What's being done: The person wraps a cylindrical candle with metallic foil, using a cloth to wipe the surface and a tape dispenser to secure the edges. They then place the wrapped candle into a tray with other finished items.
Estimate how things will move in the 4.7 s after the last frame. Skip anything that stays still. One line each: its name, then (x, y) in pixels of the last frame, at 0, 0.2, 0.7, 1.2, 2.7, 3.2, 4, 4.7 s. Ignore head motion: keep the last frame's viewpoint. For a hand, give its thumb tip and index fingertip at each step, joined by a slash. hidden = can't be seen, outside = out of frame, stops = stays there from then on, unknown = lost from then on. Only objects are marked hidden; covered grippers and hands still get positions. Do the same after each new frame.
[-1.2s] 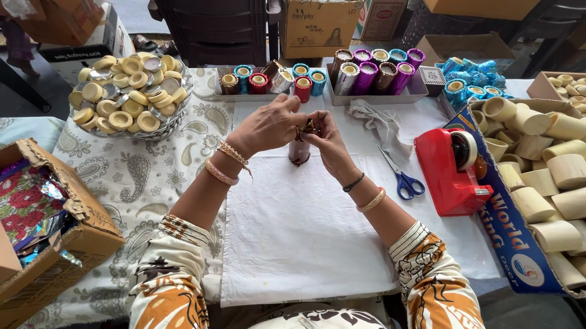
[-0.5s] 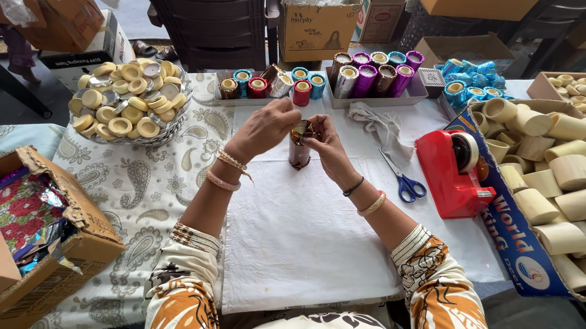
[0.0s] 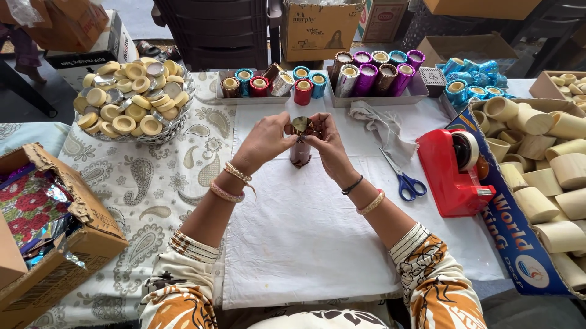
left hand: (298, 138)/(286, 132) (298, 137)/(290, 133) (299, 137)/(297, 135) (301, 144)/(302, 136) (303, 144)/(299, 135) (304, 143)/(303, 128) (303, 143)/(298, 140) (306, 143)/(299, 139)
right hand: (303, 136)/(311, 120) (303, 136)/(311, 121) (305, 136)/(312, 123) (306, 134)/(312, 124) (321, 137)/(315, 115) (316, 139)/(316, 116) (300, 127)/(293, 118) (305, 131)/(301, 125)

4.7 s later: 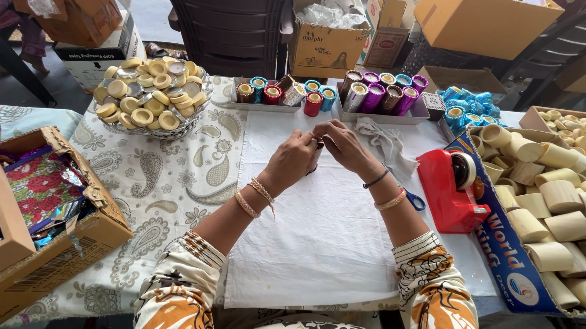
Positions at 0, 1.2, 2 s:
left hand: (318, 150)/(312, 145) (306, 144)/(313, 136) (308, 146)/(317, 141)

